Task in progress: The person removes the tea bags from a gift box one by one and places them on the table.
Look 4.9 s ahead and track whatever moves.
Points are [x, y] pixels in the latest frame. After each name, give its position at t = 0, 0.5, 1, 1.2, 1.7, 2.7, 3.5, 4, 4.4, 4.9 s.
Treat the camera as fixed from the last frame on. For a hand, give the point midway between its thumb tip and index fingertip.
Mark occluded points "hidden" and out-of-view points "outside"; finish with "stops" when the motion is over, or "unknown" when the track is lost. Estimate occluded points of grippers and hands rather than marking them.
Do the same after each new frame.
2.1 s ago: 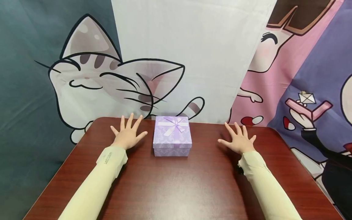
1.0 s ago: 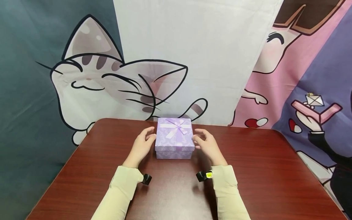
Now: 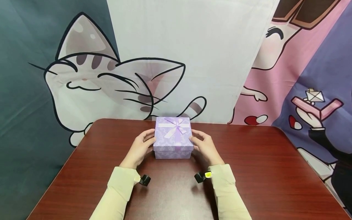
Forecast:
purple gift box lid with ribbon bow: [173, 133] [173, 133] [174, 132] [174, 131] [174, 130] [174, 130] [175, 129] [175, 126] [175, 125] [176, 122]
left hand: [154, 134] [154, 133] [156, 136] [157, 138] [158, 136] [157, 135] [158, 133] [158, 130] [157, 129] [157, 127]

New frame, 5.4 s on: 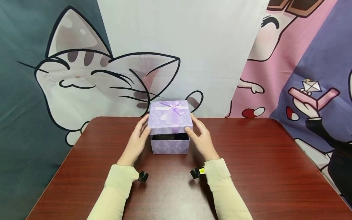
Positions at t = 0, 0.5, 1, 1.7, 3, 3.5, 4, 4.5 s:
purple gift box lid with ribbon bow: [170, 116] [154, 115] [135, 118] [120, 129] [129, 136] stops
left hand: [148, 120] [131, 117] [114, 119] [99, 128] [110, 136] [112, 134] [119, 122] [147, 126]
right hand: [187, 121] [174, 125] [154, 131] [135, 142] [140, 147] [137, 148] [148, 135] [171, 125]

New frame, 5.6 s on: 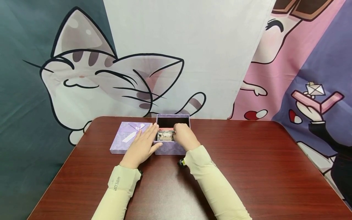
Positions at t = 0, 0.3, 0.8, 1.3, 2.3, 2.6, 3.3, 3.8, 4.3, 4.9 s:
tea bag with beige label: [166, 136] [166, 136] [165, 136] [167, 133] [180, 124] [190, 122] [204, 129] [202, 133] [200, 135] [198, 135]
right hand: [176, 136] [174, 135] [173, 134] [173, 127] [188, 115] [199, 113] [213, 120] [211, 128] [207, 130] [204, 130]

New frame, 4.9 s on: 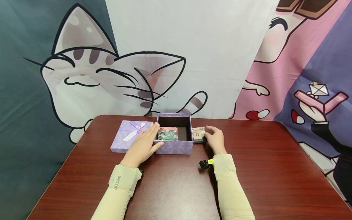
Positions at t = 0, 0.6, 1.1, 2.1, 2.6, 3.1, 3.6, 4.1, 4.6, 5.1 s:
tea bag with green label: [168, 136] [168, 136] [168, 136] [168, 136] [168, 136] [168, 136] [167, 135] [167, 134] [167, 131] [169, 129]
right hand: [205, 130] [203, 125] [196, 121] [176, 130] [174, 134] [175, 136] [175, 133] [174, 128] [173, 126] [177, 122]

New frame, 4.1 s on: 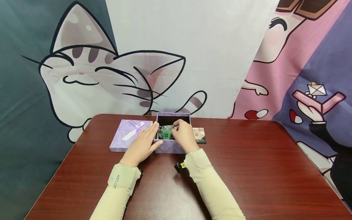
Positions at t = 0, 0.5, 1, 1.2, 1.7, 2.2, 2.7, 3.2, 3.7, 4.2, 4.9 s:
tea bag with green label: [166, 133] [167, 130] [168, 128] [171, 126] [185, 121] [204, 120] [214, 124] [215, 130] [214, 133] stops
right hand: [173, 127] [173, 126] [176, 121] [179, 119] [194, 113] [215, 112] [223, 116] [224, 123] [223, 127] [221, 130] [219, 127]

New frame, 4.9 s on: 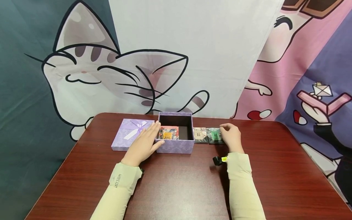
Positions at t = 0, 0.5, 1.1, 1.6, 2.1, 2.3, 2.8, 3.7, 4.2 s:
right hand: [222, 127] [209, 122] [192, 122] [180, 125] [175, 123] [174, 124] [176, 132] [171, 131] [171, 127]

